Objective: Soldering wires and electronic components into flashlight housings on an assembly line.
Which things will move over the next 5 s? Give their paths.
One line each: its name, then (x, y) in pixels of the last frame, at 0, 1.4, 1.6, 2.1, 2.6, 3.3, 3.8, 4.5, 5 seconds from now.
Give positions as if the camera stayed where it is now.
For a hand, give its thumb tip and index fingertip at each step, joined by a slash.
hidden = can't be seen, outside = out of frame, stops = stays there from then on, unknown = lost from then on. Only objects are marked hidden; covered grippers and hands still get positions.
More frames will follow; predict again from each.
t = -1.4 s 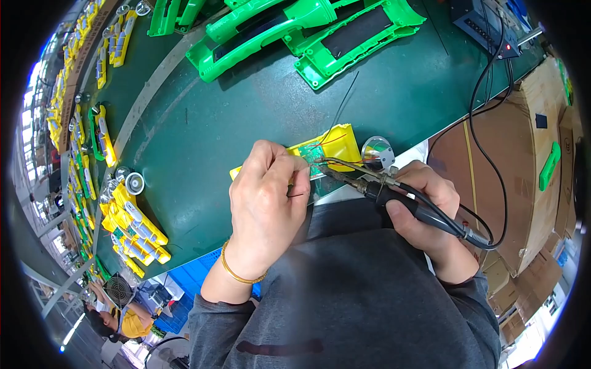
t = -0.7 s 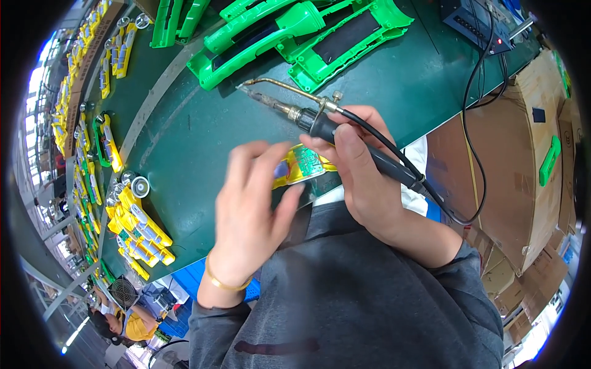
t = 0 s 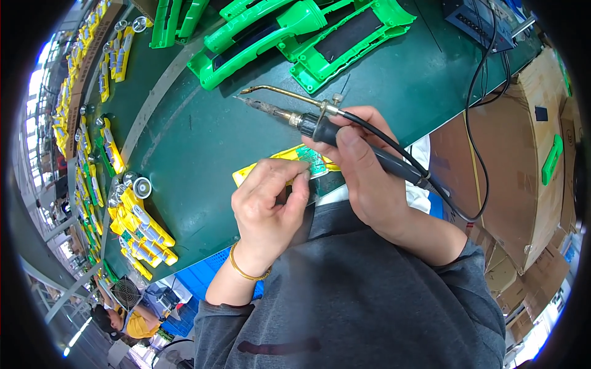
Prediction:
soldering iron with solder feed tube: (325, 130) (405, 178) (361, 133) (336, 124) (365, 124) (423, 160) (440, 141) (464, 89) (494, 107)
yellow flashlight housing with circuit board: (305, 162) (314, 157) (318, 156) (319, 158) (325, 151) (338, 142) (346, 136) stops
green flashlight shell with solar panel: (351, 41) (351, 41) (351, 41) (351, 41) (351, 41) (351, 41) (351, 41) (351, 41) (366, 17)
left hand: (300, 178)/(302, 170) (304, 171)/(307, 166) (308, 171)/(309, 165) (282, 189)/(281, 179) (318, 172)/(318, 168) unknown
right hand: (346, 133)/(332, 122) (418, 188)/(418, 167) (384, 141)/(371, 122) (354, 132)/(345, 115) (386, 127)/(372, 113) (433, 169)/(439, 153) (447, 148)/(450, 135) (481, 92)/(469, 78) (512, 117)/(505, 102)

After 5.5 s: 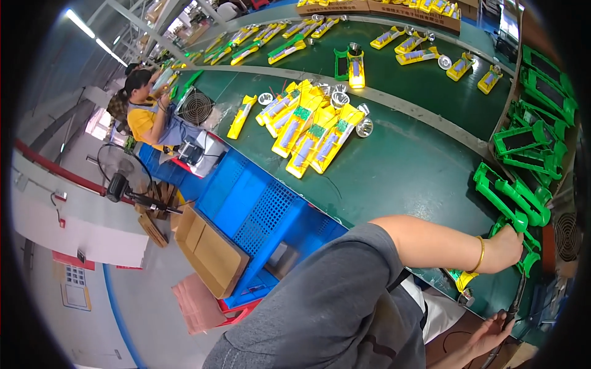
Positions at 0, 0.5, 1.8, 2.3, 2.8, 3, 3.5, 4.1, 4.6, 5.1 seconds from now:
soldering iron with solder feed tube: (509, 316) (507, 330) (500, 303) (501, 309) (508, 263) (504, 256) (500, 275) (475, 273) stops
green flashlight shell with solar panel: (517, 244) (518, 250) hidden (475, 239) (462, 224) (465, 233) (467, 246) stops
left hand: (501, 257)/(502, 252) (507, 254)/(511, 248) (467, 275)/(470, 273) (453, 247)/(454, 243) (456, 230)/(459, 228) (457, 235)/(460, 232) (438, 229)/(443, 228) (443, 233)/(443, 232) (446, 230)/(445, 233) (449, 229)/(446, 231)
right hand: (511, 320)/(507, 314) (510, 335)/(507, 327) (520, 287)/(513, 283) (508, 303)/(504, 298) (514, 272)/(513, 262) (512, 262)/(507, 255) (506, 281)/(504, 274) (475, 279)/(480, 276) (471, 276)/(476, 275) (473, 272)/(478, 273)

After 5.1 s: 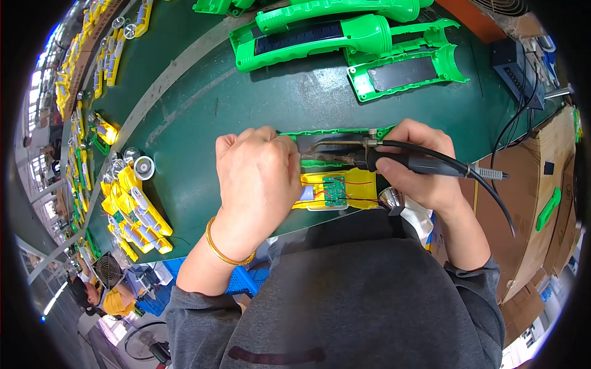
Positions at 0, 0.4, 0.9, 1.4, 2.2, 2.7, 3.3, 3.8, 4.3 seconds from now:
soldering iron with solder feed tube: (374, 161) (372, 160) (379, 159) (424, 150) (425, 137) (460, 139) (445, 138) (438, 123) (446, 122)
green flashlight shell with solar panel: (334, 149) (334, 149) (337, 147) (342, 148) (347, 139) (354, 136) (364, 132) stops
left hand: (288, 153)/(286, 160) (287, 153)/(285, 161) (289, 153)/(286, 159) (289, 154)/(286, 156) (358, 183)/(362, 176) (350, 149)/(350, 149) (355, 140)/(348, 148) (357, 141)/(349, 148) (352, 144)/(350, 141)
right hand: (377, 164)/(389, 155) (375, 164)/(386, 155) (382, 161)/(392, 153) (444, 152)/(434, 143) (442, 141)/(431, 131) (477, 144)/(464, 132) (450, 138)/(453, 127) (442, 128)/(445, 119) (451, 129)/(455, 119)

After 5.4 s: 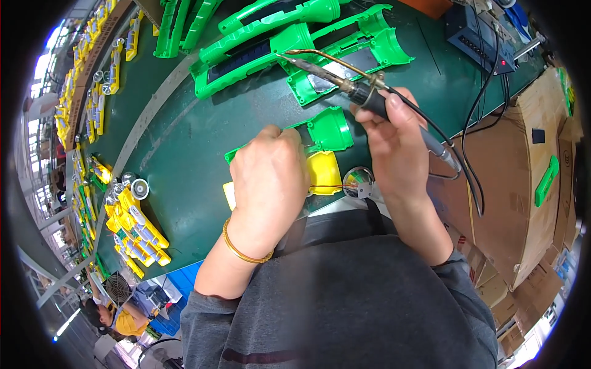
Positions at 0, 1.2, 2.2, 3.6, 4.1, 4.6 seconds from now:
soldering iron with solder feed tube: (371, 100) (428, 104) (440, 110) (442, 85) (456, 134) (364, 154)
yellow flashlight housing with circuit board: (314, 175) (324, 191) (111, 123) (103, 145) stops
green flashlight shell with solar panel: (301, 136) (321, 170) (104, 116) (96, 137) stops
yellow flashlight housing with circuit board: hidden hidden hidden (174, 200) (166, 200) (285, 168)
yellow flashlight housing with reflector: hidden hidden hidden (174, 173) (152, 186) (161, 196)
left hand: (290, 152)/(287, 154) (297, 205)/(302, 169) (111, 125)/(95, 107) (183, 216)/(163, 196) (177, 217)/(151, 208) (281, 200)/(256, 152)
right hand: (395, 97)/(379, 97) (445, 107)/(435, 101) (454, 119)/(443, 104) (457, 91)/(431, 81) (473, 135)/(457, 126) (396, 154)/(372, 140)

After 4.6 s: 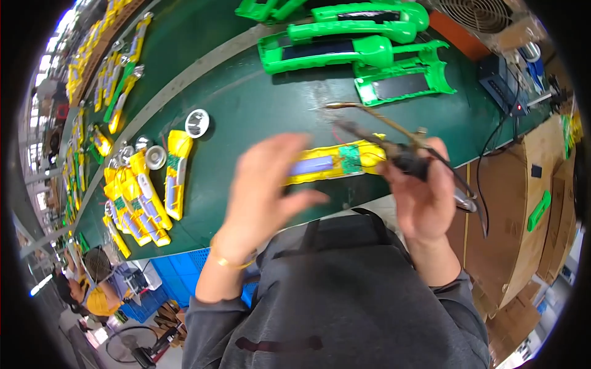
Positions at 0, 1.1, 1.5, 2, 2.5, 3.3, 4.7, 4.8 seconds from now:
soldering iron with solder feed tube: (411, 161) (439, 175) (408, 202) (409, 201) (395, 138) (419, 137) (438, 186) (436, 188)
yellow flashlight housing with circuit board: (334, 162) (343, 160) (343, 160) (345, 161) (351, 161) (358, 151) (360, 161) (360, 160)
left hand: (313, 196)/(304, 143) (337, 174)/(337, 171) (336, 170)/(335, 171) (338, 170)/(334, 171) (346, 172)/(344, 172) (334, 171)/(353, 152) (351, 174)/(353, 170) (353, 173)/(354, 170)
right hand: (438, 165)/(418, 150) (456, 183)/(445, 169) (411, 206)/(419, 199) (412, 210)/(421, 199) (417, 141)/(402, 132) (429, 135)/(416, 129) (444, 193)/(448, 183) (441, 195)/(447, 184)

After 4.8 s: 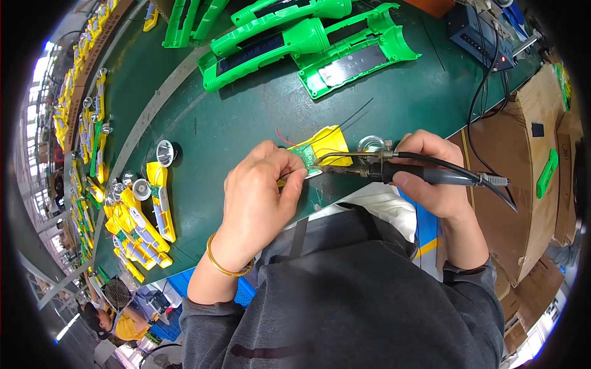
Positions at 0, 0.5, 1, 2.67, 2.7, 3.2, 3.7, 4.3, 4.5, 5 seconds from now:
soldering iron with solder feed tube: (390, 173) (384, 175) (386, 176) (460, 128) (459, 129) (470, 125) (317, 83) (380, 137) (346, 130) (328, 155)
yellow flashlight housing with circuit board: (300, 160) (301, 157) (300, 156) (282, 193) stops
green flashlight shell with solar panel: (260, 55) (260, 55) (260, 55) (214, 93) (227, 107) (254, 142) (262, 133) (301, 150) (285, 155) (294, 157)
left hand: (295, 175)/(294, 171) (298, 174)/(296, 172) (297, 173)/(293, 172) (187, 115)/(188, 96) (195, 129)/(197, 111) (352, 134)/(349, 119) (245, 164)/(244, 156) (242, 168)/(243, 163) (237, 175)/(239, 169) (246, 174)/(247, 173)
right hand: (397, 179)/(403, 166) (392, 182)/(398, 167) (397, 185)/(403, 169) (474, 131)/(460, 115) (475, 131)/(460, 113) (488, 133)/(470, 111) (330, 75)/(319, 75) (372, 133)/(369, 131) (356, 128)/(352, 122) (334, 163)/(340, 148)

